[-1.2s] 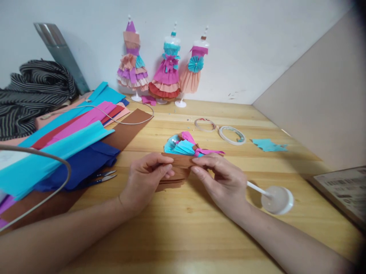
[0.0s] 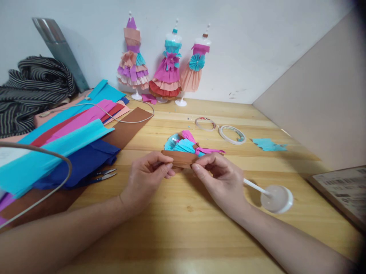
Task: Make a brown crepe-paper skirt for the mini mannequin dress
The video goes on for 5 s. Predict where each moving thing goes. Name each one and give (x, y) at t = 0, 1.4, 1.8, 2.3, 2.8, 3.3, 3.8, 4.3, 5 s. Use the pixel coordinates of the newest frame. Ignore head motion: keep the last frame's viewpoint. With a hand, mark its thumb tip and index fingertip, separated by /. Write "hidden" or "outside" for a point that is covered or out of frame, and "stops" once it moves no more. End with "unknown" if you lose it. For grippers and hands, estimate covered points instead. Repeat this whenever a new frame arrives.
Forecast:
right hand: (194, 165)/(197, 171) (189, 171)/(190, 163) (189, 168)/(196, 171) (189, 166)/(197, 168) (190, 166)/(190, 163) (188, 167)/(197, 171) (191, 167)/(199, 166) (192, 165)/(190, 161) (189, 166)/(198, 169)

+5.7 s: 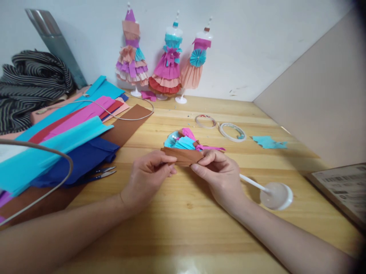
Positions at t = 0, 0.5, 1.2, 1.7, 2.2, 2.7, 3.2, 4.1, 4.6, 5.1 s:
left hand: (173, 165)/(178, 163) (172, 163)/(179, 159) (169, 161)/(176, 158) (173, 163)/(172, 162) (171, 163)/(174, 161) (171, 161)/(174, 158) (173, 164)/(175, 161) (175, 167)/(175, 163) (172, 164)/(173, 164) (172, 160)/(168, 155)
right hand: (191, 165)/(202, 169) (191, 165)/(190, 159) (190, 163)/(189, 162) (189, 163)/(197, 166) (189, 164)/(198, 168) (190, 162)/(198, 165) (191, 163)/(200, 169) stops

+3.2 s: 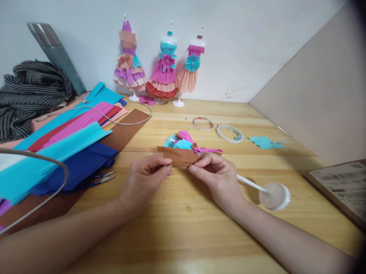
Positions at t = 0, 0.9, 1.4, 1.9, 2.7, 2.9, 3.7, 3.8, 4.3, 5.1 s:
left hand: (171, 167)/(173, 165) (173, 170)/(173, 166) (170, 168)/(171, 167) (169, 163)/(166, 159) (166, 158)/(162, 157) (167, 160)/(165, 158) (177, 177)/(177, 159) (177, 175)/(176, 159) (177, 173)/(176, 160) (171, 169)/(176, 165)
right hand: (189, 166)/(198, 172) (187, 167)/(196, 172) (187, 168)/(196, 174) (188, 168)/(197, 174) (187, 167)/(197, 172) (188, 166)/(198, 170) (186, 168)/(195, 171) (186, 168)/(195, 171) (185, 169)/(195, 172) (188, 167)/(188, 165)

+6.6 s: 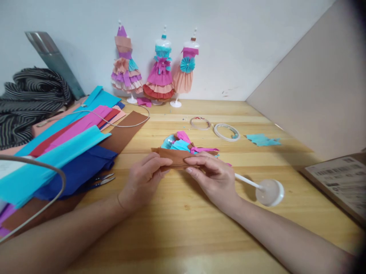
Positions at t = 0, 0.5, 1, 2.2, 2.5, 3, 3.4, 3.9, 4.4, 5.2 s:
left hand: (166, 167)/(173, 165) (164, 165)/(170, 164) (164, 165)/(167, 163) (165, 167)/(166, 169) (164, 167)/(164, 168) (159, 165)/(163, 168) (162, 166)/(166, 169) (161, 164)/(169, 159) (164, 163)/(169, 162) (165, 166)/(168, 167)
right hand: (188, 165)/(185, 162) (187, 165)/(185, 161) (186, 166)/(186, 169) (186, 167)/(186, 164) (186, 166)/(184, 162) (187, 166)/(185, 162) (187, 166)/(185, 162) (186, 165)/(184, 160) (186, 164)/(183, 161) (186, 166)/(189, 169)

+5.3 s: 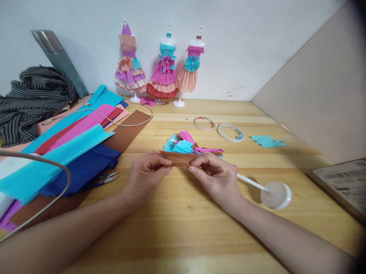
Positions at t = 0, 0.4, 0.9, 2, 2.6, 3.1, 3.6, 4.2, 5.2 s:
left hand: (169, 166)/(172, 167) (168, 164)/(174, 166) (169, 164)/(177, 161) (168, 165)/(173, 168) (168, 165)/(172, 167) (169, 166)/(171, 167) (170, 164)/(173, 166) (168, 164)/(173, 163) (173, 170)/(176, 165)
right hand: (190, 166)/(192, 168) (191, 165)/(185, 160) (190, 165)/(187, 163) (191, 167)/(192, 170) (190, 164)/(186, 160) (190, 165)/(184, 158) (190, 165)/(184, 159) stops

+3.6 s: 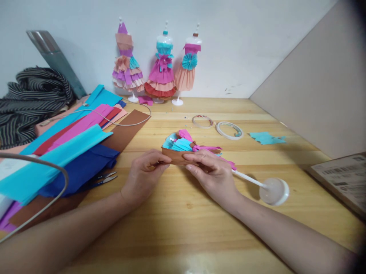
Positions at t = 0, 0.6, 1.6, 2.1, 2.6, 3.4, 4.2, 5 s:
pleated brown crepe-paper strip: (177, 157) (177, 155) (178, 159) (176, 157) (177, 159) (178, 159) (177, 161) (174, 164)
right hand: (187, 163)/(182, 157) (188, 163)/(182, 157) (184, 166)/(181, 160) (187, 165)/(182, 158) (186, 164)/(186, 165) (186, 164)/(190, 167) (186, 163)/(186, 166) (180, 170)/(186, 171)

